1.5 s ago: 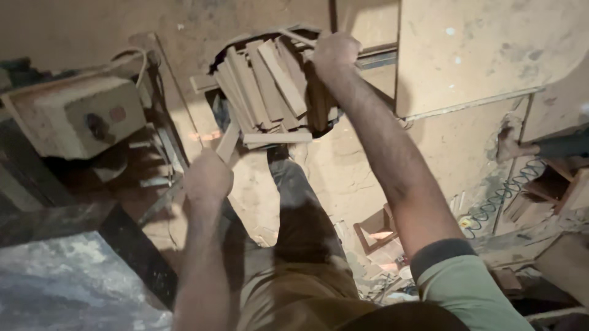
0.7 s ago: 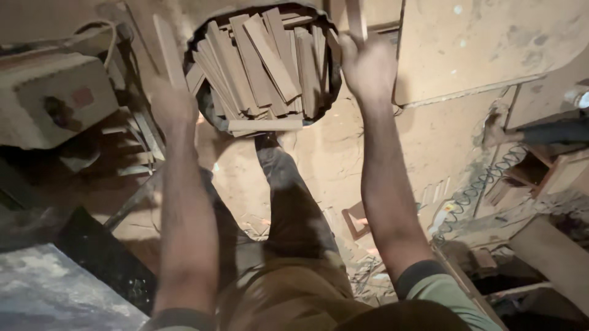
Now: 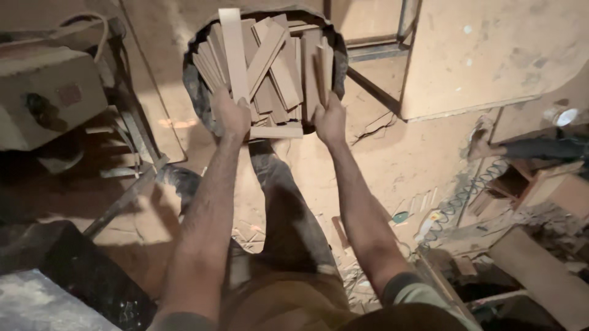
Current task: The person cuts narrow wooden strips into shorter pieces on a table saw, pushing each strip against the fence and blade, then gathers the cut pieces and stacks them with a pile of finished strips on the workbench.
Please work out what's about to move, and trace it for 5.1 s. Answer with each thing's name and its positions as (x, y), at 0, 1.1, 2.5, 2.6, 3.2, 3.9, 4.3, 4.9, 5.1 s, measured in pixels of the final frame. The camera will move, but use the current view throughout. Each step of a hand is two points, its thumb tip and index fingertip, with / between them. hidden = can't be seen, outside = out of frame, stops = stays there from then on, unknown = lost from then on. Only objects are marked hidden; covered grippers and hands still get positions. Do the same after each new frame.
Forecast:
bundle of wooden strips: (271, 69) (256, 64) (249, 74) (249, 74) (272, 80) outside outside (51, 237) (5, 271)
flat pale wooden strip: (235, 57) (219, 49) (237, 63) (236, 64) (255, 74) (187, 327) hidden hidden hidden
narrow wooden strip: (325, 75) (309, 73) (309, 73) (309, 73) hidden hidden hidden hidden hidden
left hand: (244, 88)/(227, 64) (230, 55)/(224, 53) (250, 70)/(233, 57) (250, 72)/(233, 56) (286, 107)/(257, 76) outside outside (39, 215)/(18, 182) outside
right hand: (319, 97)/(318, 76) (234, 81)/(279, 45) (234, 84)/(240, 64) (235, 86)/(240, 70) (282, 119)/(283, 95) (243, 307)/(189, 287) outside (76, 235)/(25, 149) (43, 237)/outside

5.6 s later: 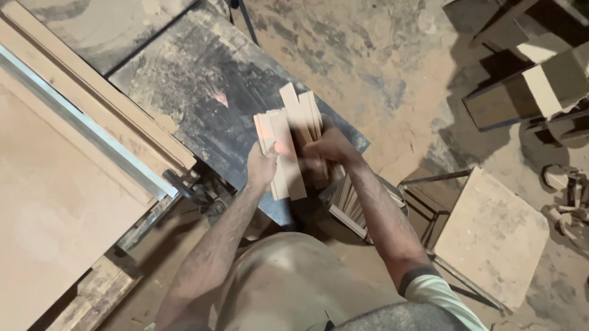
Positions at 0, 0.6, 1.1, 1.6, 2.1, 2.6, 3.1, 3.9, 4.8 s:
bundle of wooden strips: (294, 145) (294, 149) (290, 150) (287, 144) (284, 144) (273, 146) stops
pale wooden slat: hidden hidden (265, 165) (250, 170) (125, 167) (141, 168) (132, 175) (123, 180) (143, 163)
left hand: (274, 144)/(271, 141) (279, 145)/(279, 140) (267, 154)/(269, 158) (247, 161)/(246, 164) (126, 160)/(121, 163) (156, 169)/(136, 158) (149, 170)/(129, 164) (141, 185)/(124, 181) (143, 159)/(130, 150)
right hand: (307, 150)/(312, 118) (290, 161)/(324, 112) (287, 162)/(319, 102) (289, 162)/(315, 102) (290, 157)/(316, 98) (294, 154)/(318, 96) (293, 149)/(317, 95) (288, 151)/(315, 98) (292, 158)/(318, 101)

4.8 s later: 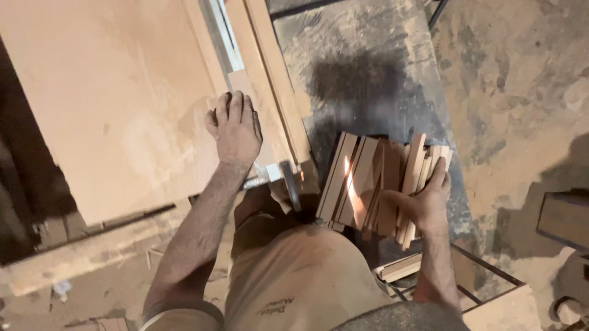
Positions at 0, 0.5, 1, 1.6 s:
pale wooden slat: (250, 118) (218, 35) hidden hidden
left hand: (252, 113)/(245, 98) (221, 34)/(213, 13) unknown
right hand: (385, 197)/(448, 159) (389, 210)/(449, 177) (384, 204)/(444, 177) (381, 180)/(443, 154)

